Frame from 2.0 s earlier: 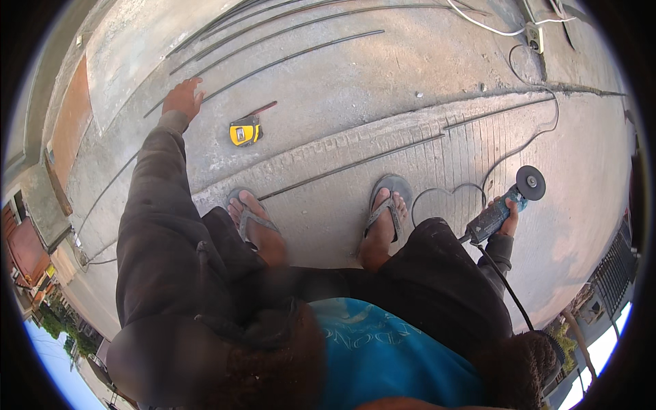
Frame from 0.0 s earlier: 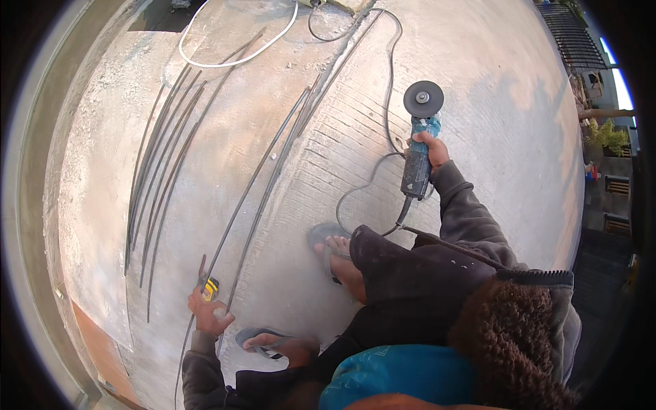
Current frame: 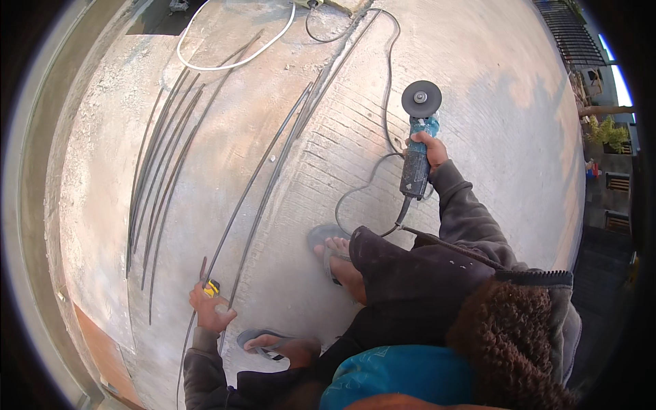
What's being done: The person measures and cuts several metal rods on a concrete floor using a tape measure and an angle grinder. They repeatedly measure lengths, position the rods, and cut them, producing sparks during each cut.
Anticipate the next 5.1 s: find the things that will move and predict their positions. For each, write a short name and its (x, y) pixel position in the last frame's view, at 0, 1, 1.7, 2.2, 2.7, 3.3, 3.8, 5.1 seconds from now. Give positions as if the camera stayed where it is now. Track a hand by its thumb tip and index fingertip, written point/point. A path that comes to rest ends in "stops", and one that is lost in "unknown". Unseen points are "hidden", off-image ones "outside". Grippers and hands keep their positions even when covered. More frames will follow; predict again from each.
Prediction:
long thin metal rod: (213, 264) (218, 164) stops
long thin metal rod: (236, 285) (265, 190) (267, 194) (319, 95) (323, 93) (327, 91) (325, 95) (312, 114)
left hand: (233, 313)/(228, 308) (273, 173)/(266, 174) (281, 170)/(275, 159) (316, 108)/(312, 98) (320, 103)/(322, 102) (325, 98)/(325, 100) (324, 101)/(325, 103) (323, 123)/(311, 124)

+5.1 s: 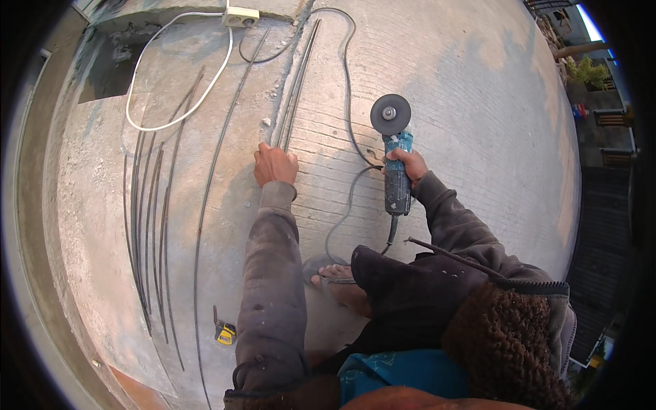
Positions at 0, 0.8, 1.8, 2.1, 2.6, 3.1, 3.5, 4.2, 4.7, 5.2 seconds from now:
blue angle grinder: (396, 156) (396, 156) (351, 170) (331, 192) (321, 191) (316, 189) (316, 186) (314, 181) stops
long thin metal rod: (278, 146) (279, 137) (252, 308) (253, 313) (254, 309) (254, 311) (254, 309) (258, 302) stops
left hand: (291, 156)/(279, 159) (284, 146)/(275, 144) (264, 234)/(260, 230) (266, 233)/(262, 229) (267, 233)/(264, 231) (266, 233)/(265, 231) (268, 232)/(266, 229) (268, 229)/(267, 226) stops
right hand: (390, 155)/(387, 155) (391, 154)/(387, 157) (346, 181)/(346, 170) (328, 205)/(326, 183) (316, 204)/(317, 183) (313, 204)/(312, 180) (313, 203)/(312, 178) (313, 197)/(314, 175) stops

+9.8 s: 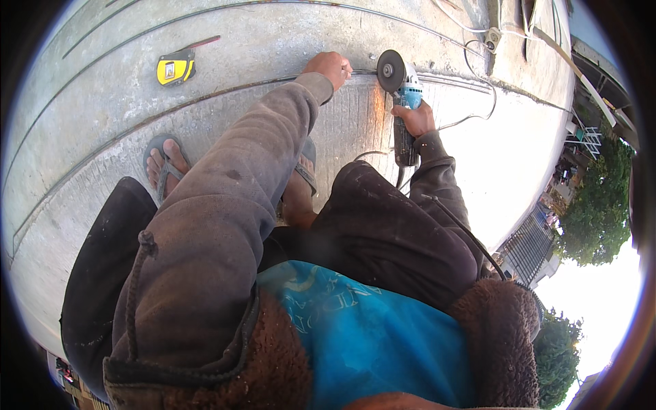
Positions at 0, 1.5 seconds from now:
blue angle grinder: (405, 106) (436, 149)
right hand: (395, 110)/(403, 104) (433, 144)/(429, 142)

